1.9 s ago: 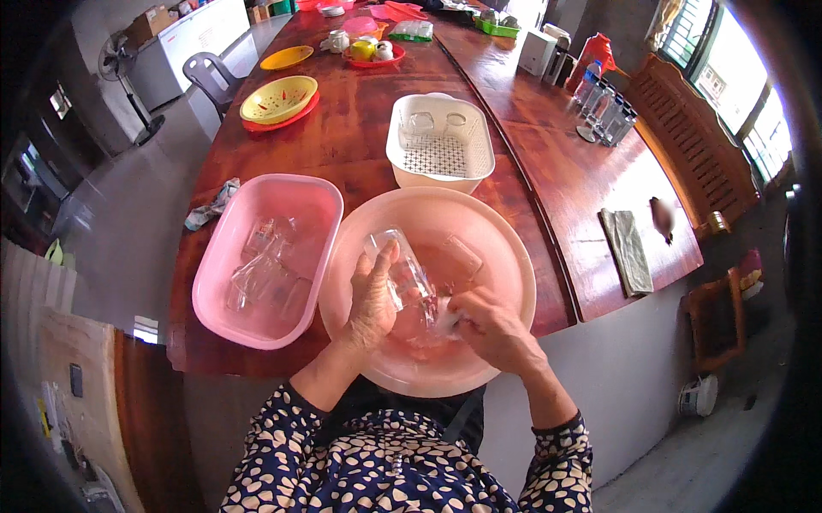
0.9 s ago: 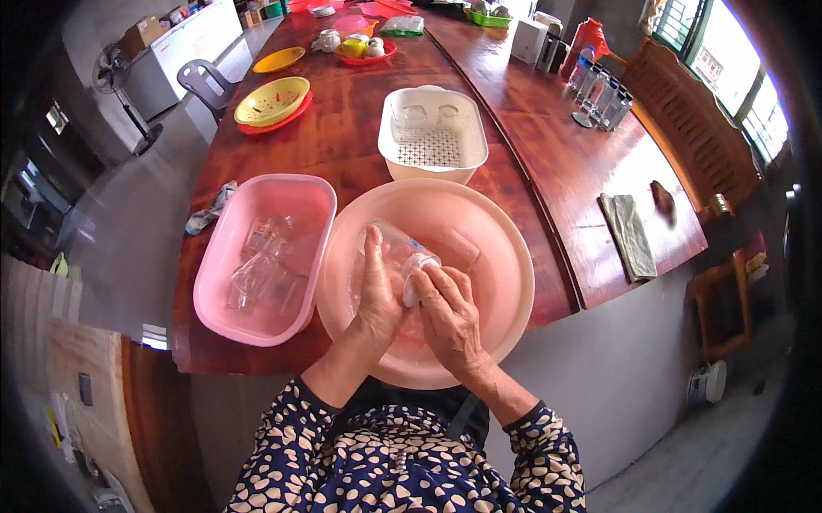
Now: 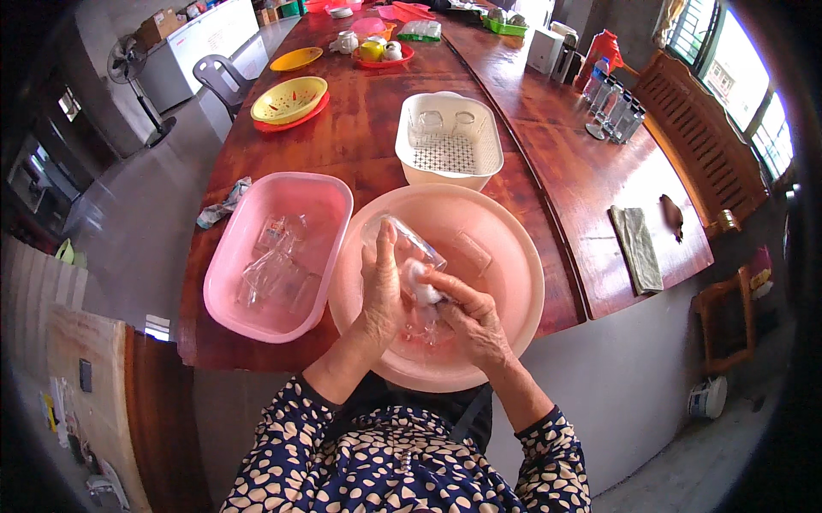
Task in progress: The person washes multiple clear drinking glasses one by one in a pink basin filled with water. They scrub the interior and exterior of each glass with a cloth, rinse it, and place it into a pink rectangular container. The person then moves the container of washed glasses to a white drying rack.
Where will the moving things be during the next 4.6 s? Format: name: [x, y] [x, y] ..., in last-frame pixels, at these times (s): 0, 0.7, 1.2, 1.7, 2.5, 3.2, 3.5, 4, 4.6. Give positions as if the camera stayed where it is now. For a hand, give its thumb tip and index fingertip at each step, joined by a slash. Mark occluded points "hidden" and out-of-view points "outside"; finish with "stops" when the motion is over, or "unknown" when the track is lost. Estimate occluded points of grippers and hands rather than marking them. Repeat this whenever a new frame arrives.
tall clear glass with blue print: [403, 249] [404, 256] [395, 258] [397, 263] [412, 253] [415, 255] [408, 251] [419, 267] [258, 207]
small white washcloth: [421, 282] [417, 300] [411, 272] [404, 241] [421, 263] [448, 290] [456, 275] [474, 287] [441, 326]
left hand: [382, 226]/[402, 237] [413, 242]/[394, 236] [398, 237]/[376, 233] [394, 245]/[408, 236] [402, 226]/[428, 236] [414, 232]/[402, 233] [417, 230]/[398, 231] [431, 251]/[414, 232] [281, 209]/[250, 186]
right hand: [439, 309]/[424, 280] [434, 319]/[406, 284] [451, 322]/[448, 316] [417, 261]/[410, 237] [438, 299]/[425, 278] [471, 290]/[464, 278] [474, 292]/[472, 272] [471, 294]/[463, 289] [451, 323]/[449, 317]

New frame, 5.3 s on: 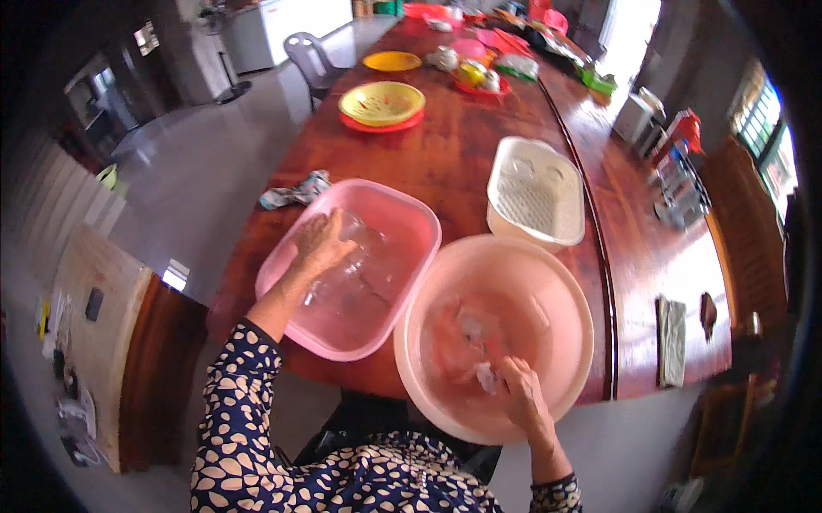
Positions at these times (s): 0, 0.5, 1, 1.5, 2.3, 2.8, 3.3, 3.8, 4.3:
clear glass with orange print: [477, 323] [477, 323] [480, 319] [489, 314] [493, 330] [488, 319] [486, 316] [488, 316] [466, 311]
small white washcloth: [487, 376] [491, 370] [492, 355] [490, 322] [506, 313] [493, 331] [501, 331] [494, 349] [499, 363]
left hand: [350, 244]/[336, 213] [382, 241]/[382, 207] [466, 333]/[482, 300] [484, 297]/[507, 303] [477, 288]/[509, 302] [470, 296]/[499, 308] [470, 285]/[498, 306] [461, 274]/[491, 298] [449, 273]/[475, 296]
right hand: [497, 379]/[495, 369] [499, 374]/[499, 359] [483, 376]/[478, 365] [496, 342]/[499, 325] [505, 337]/[511, 319] [501, 352]/[504, 340] [493, 362]/[500, 341] [497, 372]/[492, 353] [498, 374]/[496, 358]

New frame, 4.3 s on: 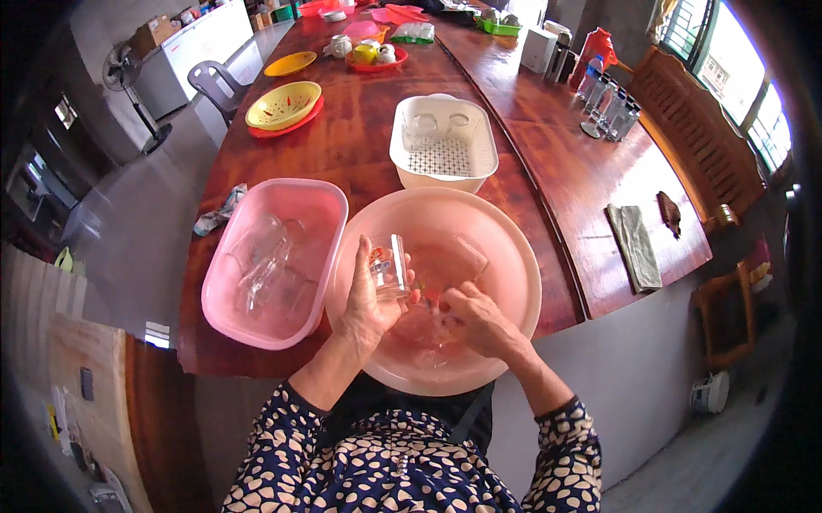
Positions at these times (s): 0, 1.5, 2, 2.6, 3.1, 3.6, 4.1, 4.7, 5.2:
clear glass with orange print: [388, 267] [409, 267] [414, 276] [414, 263] [411, 264] [406, 272] [402, 280] [389, 281] [405, 280]
small white washcloth: [446, 312] [447, 298] [431, 251] [421, 262] [425, 261] [412, 278] [410, 292] [438, 322] [398, 259]
left hand: [363, 236]/[398, 252] [388, 245]/[401, 251] [402, 245]/[411, 254] [403, 237]/[404, 238] [398, 240]/[405, 245] [393, 248]/[404, 250] [389, 253]/[396, 256] [387, 255]/[386, 259] [398, 258]/[421, 254]
right hand: [447, 323]/[441, 308] [450, 314]/[445, 305] [447, 275]/[441, 256] [431, 283]/[415, 256] [442, 279]/[433, 261] [429, 307]/[408, 268] [418, 318]/[393, 291] [436, 323]/[432, 315] [409, 261]/[414, 249]

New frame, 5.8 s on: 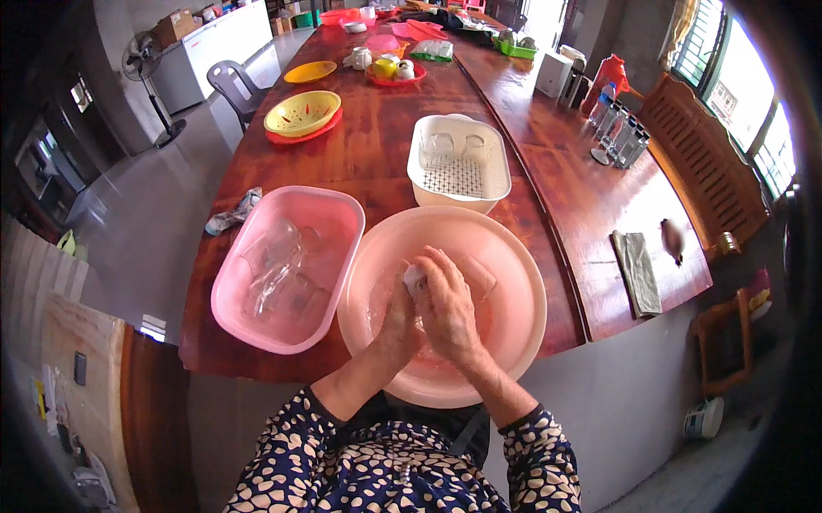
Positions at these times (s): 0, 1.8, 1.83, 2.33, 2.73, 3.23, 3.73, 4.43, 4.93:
clear glass with orange print: [414, 292] [420, 282] [421, 282] [420, 274] [428, 276] [434, 277] [379, 270] [307, 291] [311, 293]
small white washcloth: [414, 278] [442, 286] [444, 286] [433, 298] [430, 292] [440, 290] [454, 330] [459, 342] [458, 325]
left hand: [401, 270]/[432, 264] [418, 262]/[428, 262] [414, 262]/[426, 263] [392, 248]/[420, 259] [412, 257]/[433, 265] [427, 260]/[441, 260] [416, 282]/[395, 249] [321, 304]/[305, 276] [323, 306]/[307, 276]
right hand: [422, 289]/[421, 261] [457, 288]/[453, 281] [458, 291]/[454, 284] [446, 312]/[448, 294] [437, 315]/[433, 296] [452, 314]/[447, 295] [471, 334]/[461, 325] [463, 345]/[460, 338] [462, 341]/[456, 341]

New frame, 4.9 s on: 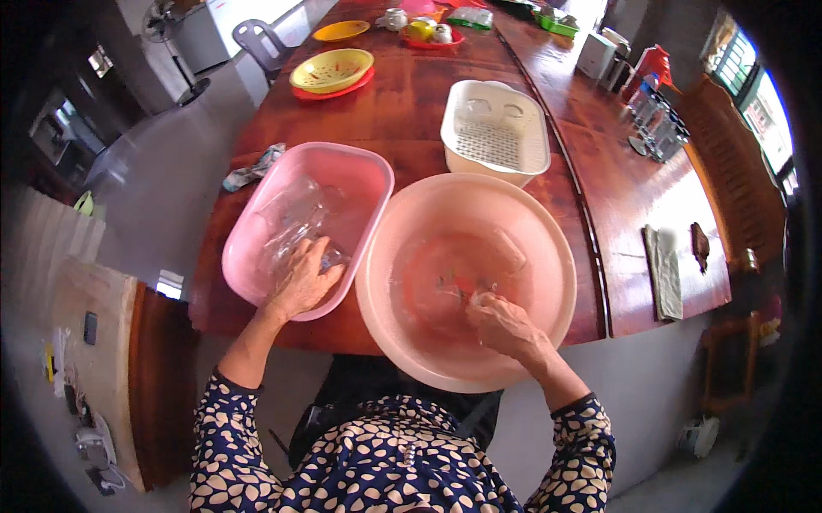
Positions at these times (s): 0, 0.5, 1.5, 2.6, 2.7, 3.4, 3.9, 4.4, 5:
small plain clear glass: [506, 251] [506, 251] [470, 248] [476, 269] [475, 255] [476, 256] [439, 243] [450, 257] [450, 237]
small white washcloth: [479, 301] [480, 311] [492, 282] [484, 238] [486, 226] [498, 270] [479, 300] [449, 238] [484, 258]
left hand: [338, 270]/[324, 238] [392, 248]/[387, 203] [485, 234]/[482, 239] [458, 233]/[493, 249] [471, 227]/[489, 239] [471, 218]/[478, 224] [419, 212]/[433, 222] [433, 227]/[456, 219] [424, 205]/[457, 219]
right hand: [482, 319]/[475, 319] [482, 328]/[478, 324] [504, 297]/[508, 277] [495, 251]/[493, 224] [497, 246]/[496, 225] [497, 264]/[484, 255] [483, 305]/[484, 290] [466, 250]/[460, 223] [483, 285]/[489, 259]

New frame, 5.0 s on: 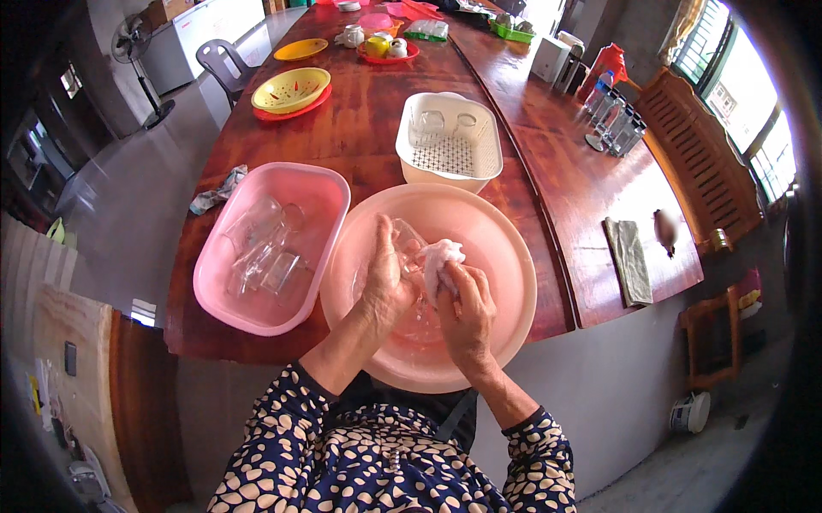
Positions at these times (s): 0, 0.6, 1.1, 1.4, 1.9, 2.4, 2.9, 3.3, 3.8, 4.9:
small plain clear glass: [407, 246] [418, 254] [407, 253] [405, 253] [402, 251] [392, 257] [402, 258] [412, 264] [400, 256] [400, 257]
small white washcloth: [441, 263] [421, 265] [404, 243] [414, 267] [410, 271] [454, 292] [417, 271] [414, 243] [412, 268] [421, 272]
left hand: [380, 217]/[413, 228] [406, 229]/[416, 242] [379, 223]/[407, 239] [380, 224]/[406, 235] [374, 226]/[401, 236] [374, 227]/[383, 235] [388, 237]/[406, 242] [393, 235]/[423, 235] [385, 232]/[407, 241] [421, 273]/[407, 242]
right hand: [442, 289]/[444, 263] [430, 288]/[407, 258] [433, 288]/[413, 264] [411, 296]/[409, 266] [418, 292]/[408, 268] [471, 276]/[468, 259] [422, 301]/[415, 262] [430, 241]/[418, 216] [422, 295]/[419, 270] [428, 291]/[424, 263]

